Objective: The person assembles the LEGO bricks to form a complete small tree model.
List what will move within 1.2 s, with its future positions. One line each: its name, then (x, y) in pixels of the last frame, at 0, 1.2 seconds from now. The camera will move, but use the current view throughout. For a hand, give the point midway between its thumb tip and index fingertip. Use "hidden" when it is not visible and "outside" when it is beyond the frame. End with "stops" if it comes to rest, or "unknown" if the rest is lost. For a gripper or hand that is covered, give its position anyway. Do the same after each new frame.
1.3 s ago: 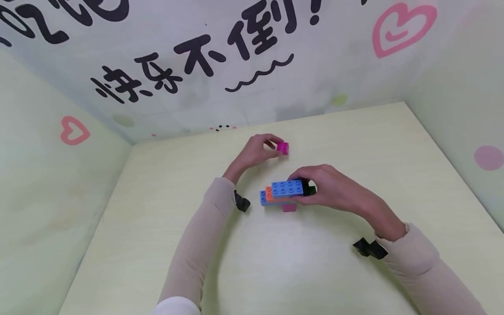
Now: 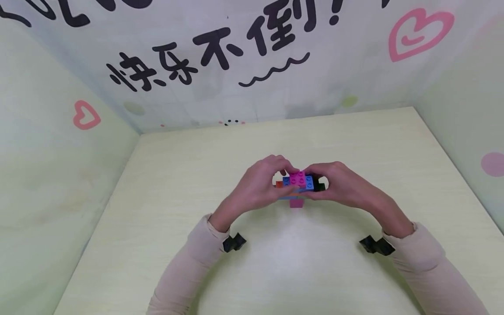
left hand: (298, 185) (277, 193)
right hand: (303, 192) (315, 192)

